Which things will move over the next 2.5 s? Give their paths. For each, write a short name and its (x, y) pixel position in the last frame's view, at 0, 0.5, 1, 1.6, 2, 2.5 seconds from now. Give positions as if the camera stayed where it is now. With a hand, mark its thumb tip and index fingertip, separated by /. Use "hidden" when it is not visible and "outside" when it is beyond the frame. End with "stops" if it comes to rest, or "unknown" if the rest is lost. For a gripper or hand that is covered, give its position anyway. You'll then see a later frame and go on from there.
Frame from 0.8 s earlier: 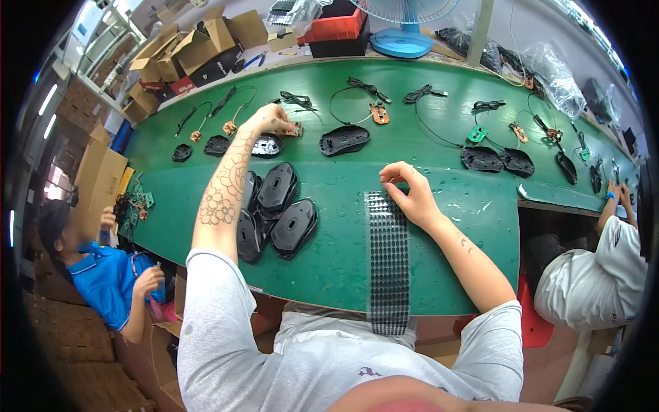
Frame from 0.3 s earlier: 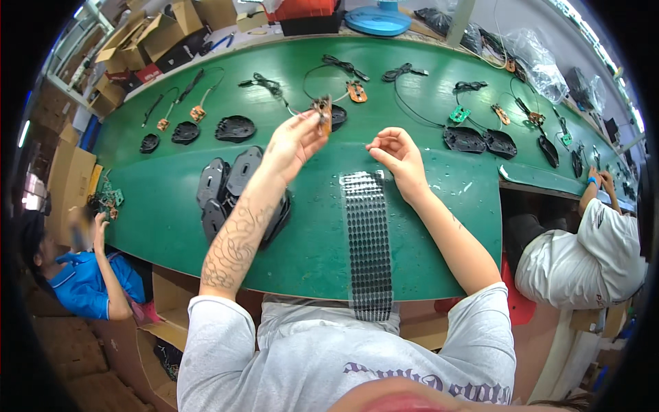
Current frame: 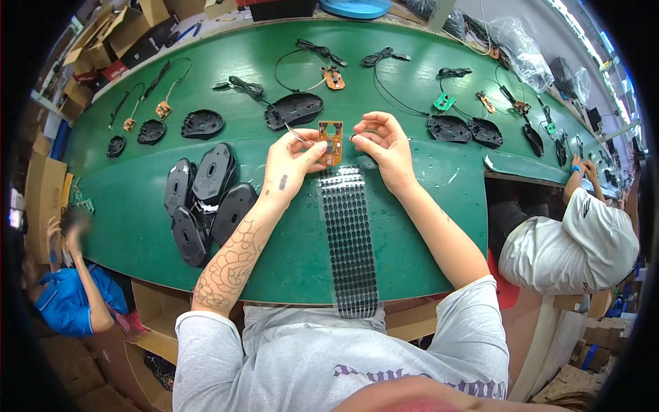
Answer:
orange circuit board with cable: (331, 142) (332, 153) (331, 155) (342, 133) (335, 141) (331, 143)
left hand: (324, 144)/(322, 136) (327, 157)/(324, 146) (327, 163)/(326, 148) (302, 159)/(304, 151) (313, 173)/(315, 169) (311, 175)/(313, 170)
right hand: (357, 141)/(365, 118) (352, 149)/(360, 124) (347, 150)/(353, 129) (356, 132)/(367, 124) (349, 136)/(359, 127) (345, 139)/(355, 130)

